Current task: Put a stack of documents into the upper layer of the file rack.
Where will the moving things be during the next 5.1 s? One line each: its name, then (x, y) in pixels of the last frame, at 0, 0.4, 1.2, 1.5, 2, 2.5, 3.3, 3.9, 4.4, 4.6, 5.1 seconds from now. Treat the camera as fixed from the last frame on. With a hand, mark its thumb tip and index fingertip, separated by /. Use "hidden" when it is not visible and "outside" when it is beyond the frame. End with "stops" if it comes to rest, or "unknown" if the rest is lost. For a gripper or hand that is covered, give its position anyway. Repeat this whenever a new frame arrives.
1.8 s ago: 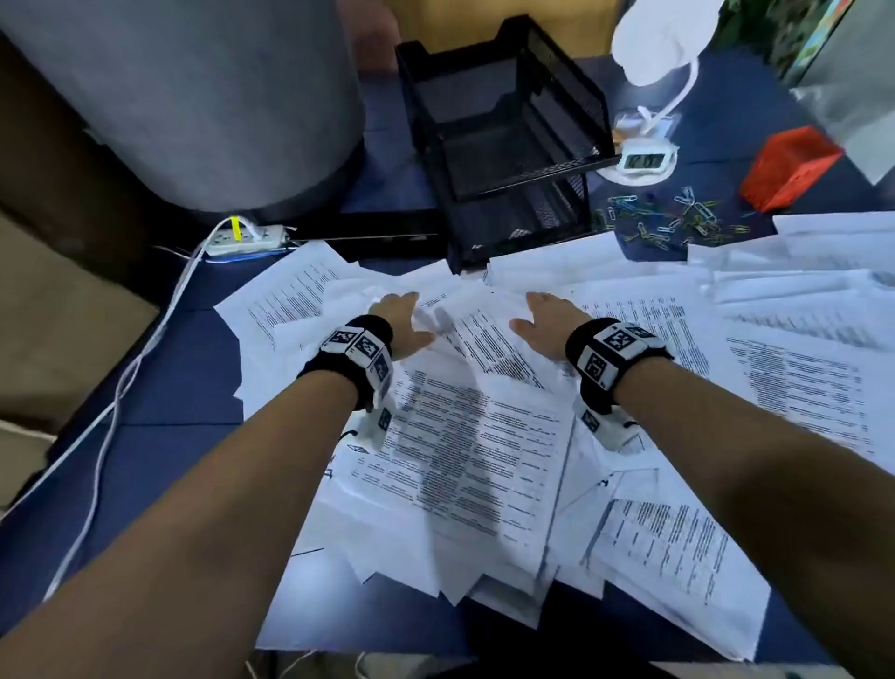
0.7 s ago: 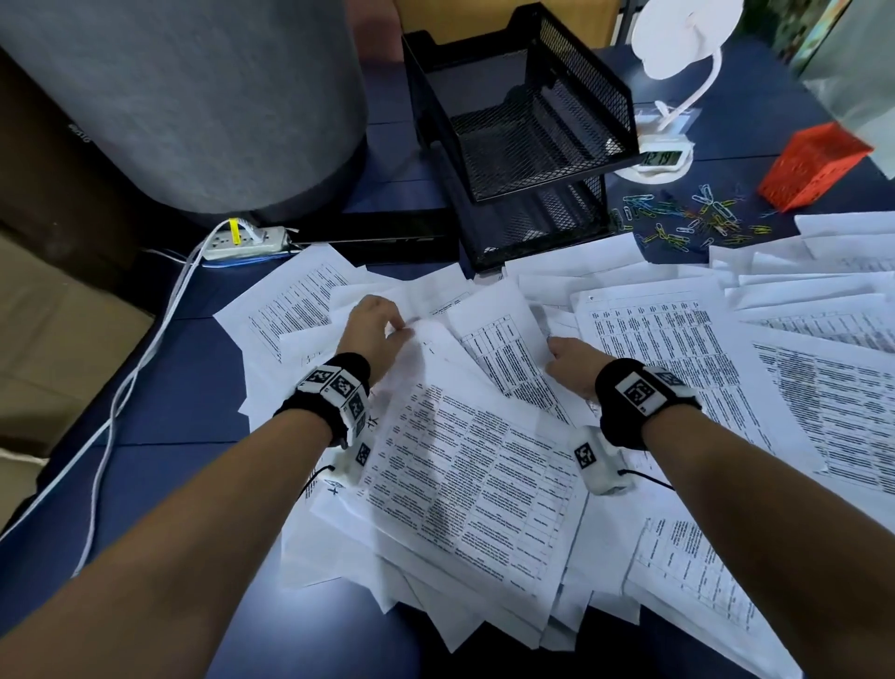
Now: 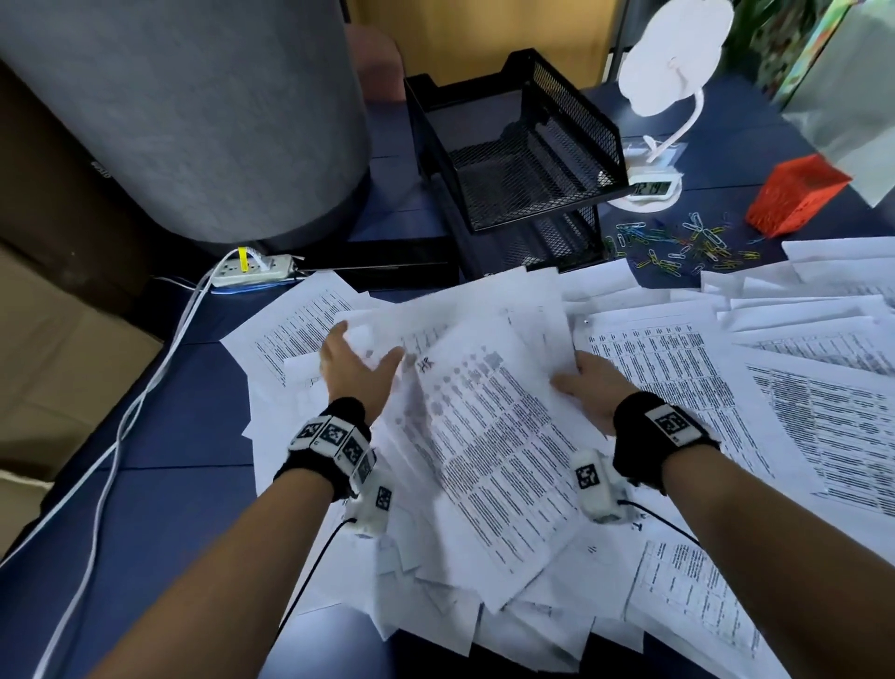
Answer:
stack of printed sheets marked HR: (482, 427) (482, 435) (486, 392) (483, 277) (489, 266) (487, 261) (496, 247) (473, 182) (528, 143) (529, 136) (514, 158)
left hand: (395, 348)/(346, 325) (413, 380)/(390, 351) (416, 355)/(386, 351) (405, 286)/(395, 281) (428, 282)/(413, 254) (421, 282)/(410, 267) (439, 286)/(437, 274) (430, 221)/(432, 221) (481, 236)/(467, 204) (484, 228)/(460, 186) (488, 236)/(479, 223)
right hand: (552, 383)/(543, 373) (529, 395)/(536, 377) (545, 369)/(540, 356) (559, 283)/(563, 262) (562, 278)/(572, 240) (567, 306)/(563, 289) (566, 311)/(565, 295) (569, 300)/(567, 301) (595, 219)/(593, 218) (599, 186)/(596, 188) (580, 187)/(613, 166)

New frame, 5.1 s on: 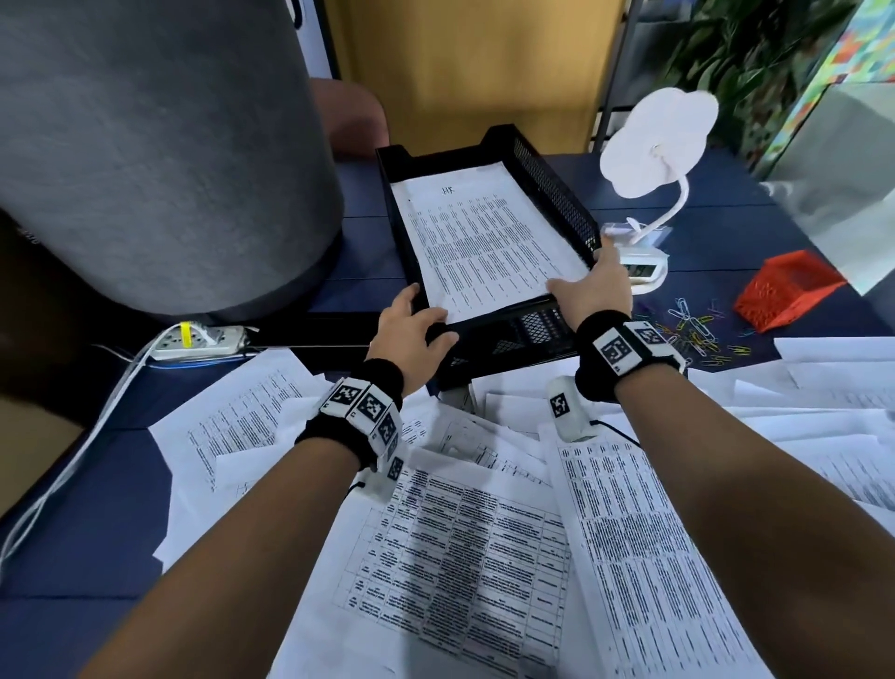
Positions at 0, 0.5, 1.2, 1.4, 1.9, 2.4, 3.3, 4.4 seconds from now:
stack of printed sheets: (643, 546) (643, 546) (748, 639) (762, 642) (786, 628) (717, 596) (500, 671) outside
left hand: (451, 331)/(444, 312) (458, 416)/(455, 380) (614, 517)/(580, 457) (613, 507)/(563, 455) (633, 489)/(585, 427) (550, 466)/(511, 429) (369, 475)/(369, 485) (370, 553)/(354, 560)
right hand: (556, 279)/(593, 257) (620, 409)/(627, 397) (679, 515)/(697, 480) (685, 515)/(701, 476) (691, 520)/(701, 482) (688, 475)/(685, 458) (542, 500)/(543, 489) (583, 507)/(588, 486)

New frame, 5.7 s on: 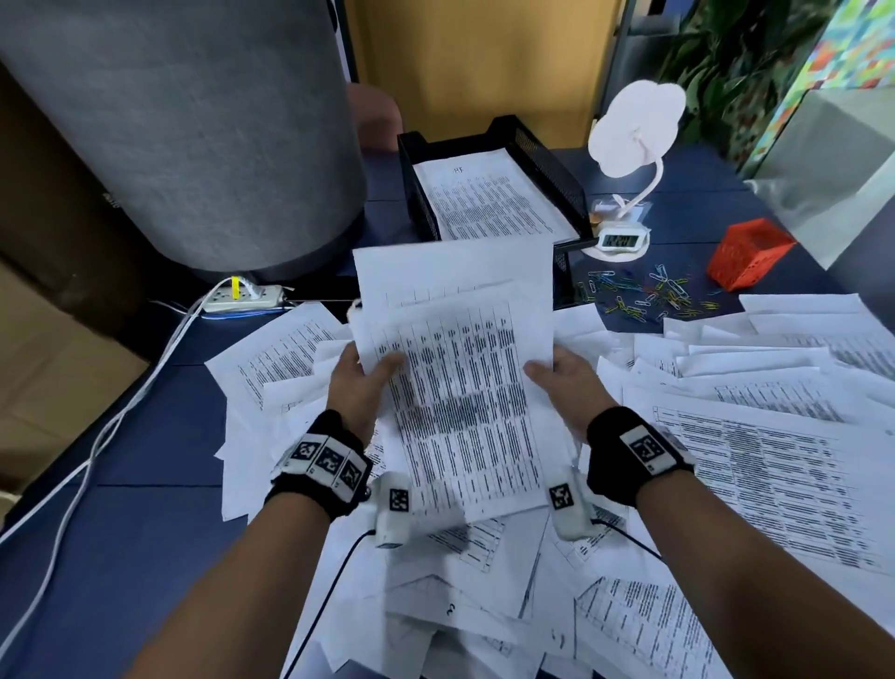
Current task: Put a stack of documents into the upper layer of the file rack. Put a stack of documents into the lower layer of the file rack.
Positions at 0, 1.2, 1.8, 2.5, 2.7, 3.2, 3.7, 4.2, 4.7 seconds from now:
stack of printed sheets: (459, 385) (490, 289) (486, 235) (523, 190) (510, 178) (508, 198) stops
stack of printed sheets: (762, 476) (762, 476) (762, 476) (762, 476) (762, 476) (762, 476) (762, 476) (762, 476) (663, 482)
left hand: (400, 354)/(389, 341) (434, 343)/(412, 339) (438, 303)/(430, 296) (482, 274)/(461, 248) (473, 265)/(454, 245) (471, 262)/(467, 276) (473, 292)/(468, 264) (526, 382)/(527, 360) (615, 423)/(590, 404)
right hand: (528, 364)/(522, 355) (543, 366)/(545, 345) (567, 339)/(563, 335) (589, 262)/(581, 249) (581, 241)/(573, 232) (576, 224)/(577, 218) (570, 252)/(576, 259) (661, 399)/(644, 383) (698, 431)/(679, 397)

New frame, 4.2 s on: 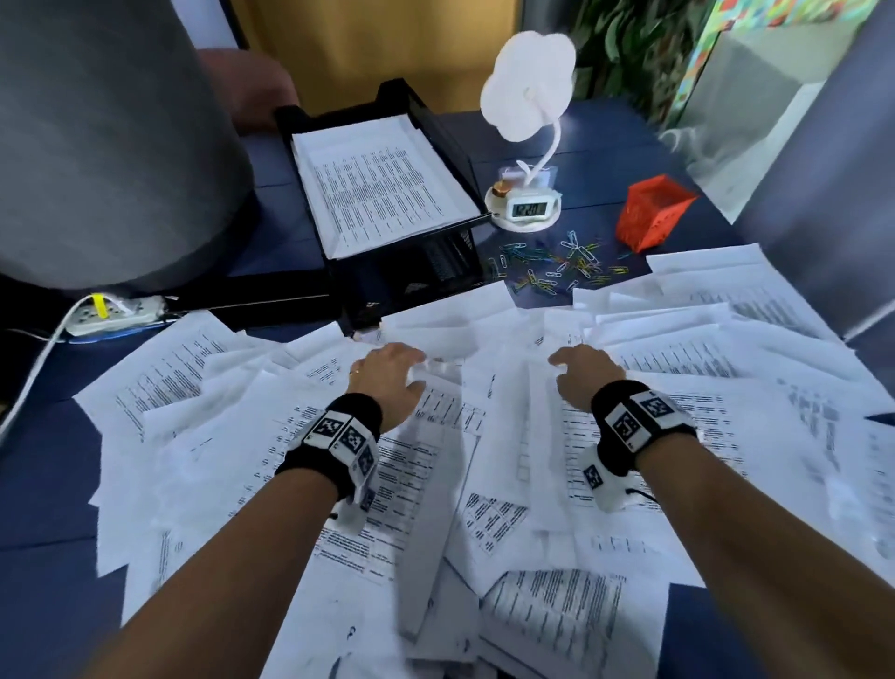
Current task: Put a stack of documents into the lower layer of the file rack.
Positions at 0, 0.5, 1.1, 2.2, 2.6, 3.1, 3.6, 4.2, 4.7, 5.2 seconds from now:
stack of printed sheets: (615, 448) (615, 447) (612, 439) (499, 226) (482, 260) (448, 246) (443, 356) (420, 299) (393, 258) (383, 249)
left hand: (421, 376)/(424, 351) (516, 407)/(495, 388) (507, 393)/(497, 394) (408, 293)/(401, 297) (416, 292)/(398, 270) (400, 301)/(394, 307) (403, 374)/(389, 393) (382, 381)/(355, 345) (374, 420)/(342, 365) (374, 419)/(342, 362)
right hand: (564, 374)/(549, 359) (601, 402)/(585, 368) (606, 393)/(604, 349) (556, 269)/(561, 265) (544, 291)/(541, 263) (524, 345)/(521, 338) (532, 405)/(527, 396) (502, 349)/(497, 342) (466, 278)/(467, 273) (458, 274)/(461, 266)

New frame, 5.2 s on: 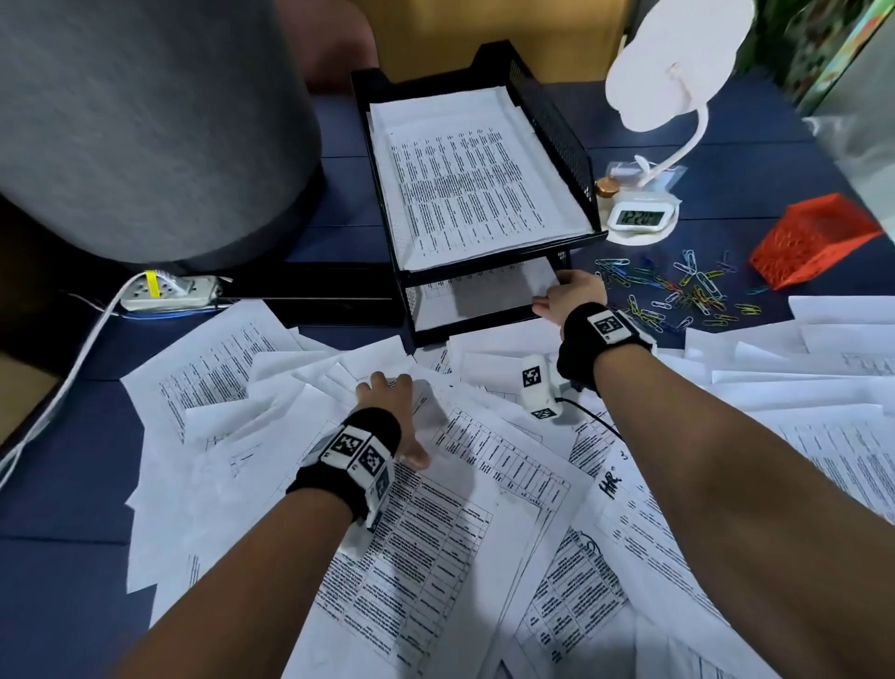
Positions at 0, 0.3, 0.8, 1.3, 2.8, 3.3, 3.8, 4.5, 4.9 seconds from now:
stack of printed sheets: (482, 294) (494, 334) (494, 334) (494, 334) (494, 334) (494, 334) (494, 334) hidden hidden
stack of printed sheets: (406, 560) (406, 560) (406, 560) (396, 541) (376, 460) (392, 372) (400, 371) (472, 373) (473, 344)
left hand: (429, 460)/(399, 382) (431, 457)/(398, 380) (398, 490)/(344, 423) (374, 501)/(323, 436) (347, 449)/(312, 432) (344, 380)/(336, 373) (370, 380)/(344, 396) (417, 442)/(404, 435) (411, 406)/(406, 402)
right hand: (545, 294)/(547, 282) (579, 318)/(572, 309) (521, 474)/(521, 461) (497, 492)/(506, 494) (485, 485)/(476, 455) (488, 400)/(493, 344) (501, 419)/(503, 404) (560, 432)/(547, 430) (548, 387)/(545, 378)

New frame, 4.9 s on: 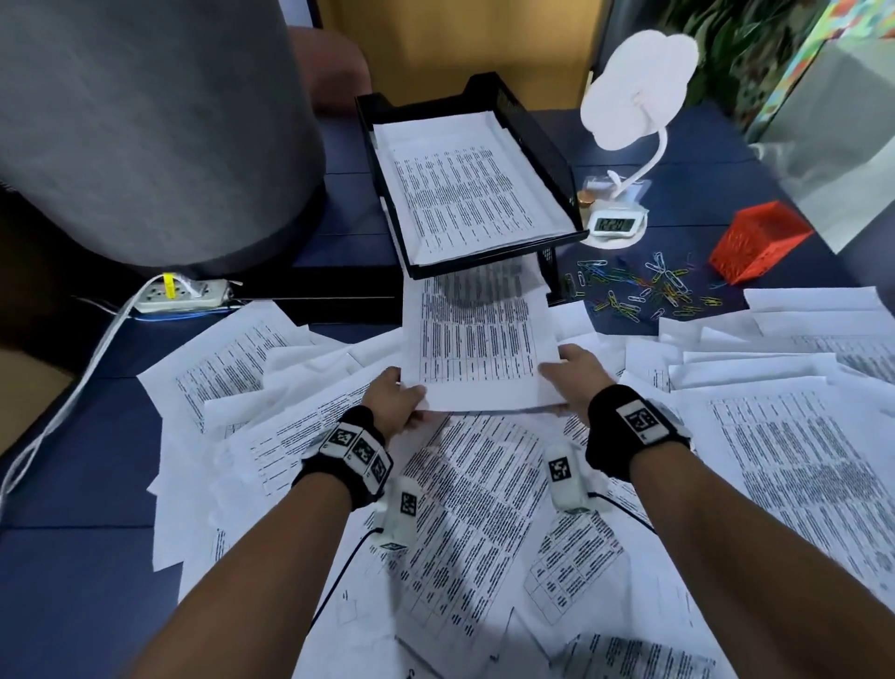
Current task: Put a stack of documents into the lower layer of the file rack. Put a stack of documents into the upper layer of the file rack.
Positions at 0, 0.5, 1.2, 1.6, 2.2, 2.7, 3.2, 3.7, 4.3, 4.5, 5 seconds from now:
stack of printed sheets: (475, 329) (483, 295) (478, 290) (479, 288) (479, 288) (479, 288) (479, 288) hidden hidden hidden hidden
stack of printed sheets: (461, 518) (461, 518) (461, 518) (461, 518) (469, 504) (453, 472) (440, 408) (438, 361) (441, 331) (437, 306) (467, 240)
left hand: (419, 389)/(414, 386) (437, 380)/(397, 340) (430, 413)/(405, 354) (430, 413)/(409, 346) (426, 462)/(387, 410) (392, 424)/(376, 408) (375, 385)/(369, 380) (346, 350)/(344, 342) (380, 357)/(376, 352) (377, 345)/(376, 342) (395, 305)/(359, 263)
right hand: (542, 368)/(539, 361) (542, 319)/(544, 314) (535, 292)/(534, 276) (547, 320)/(544, 317) (530, 455)/(530, 401) (522, 413)/(576, 372) (516, 379)/(507, 364) (522, 362)/(521, 335) (518, 369)/(525, 326) (512, 384)/(508, 360) (541, 339)/(547, 328)

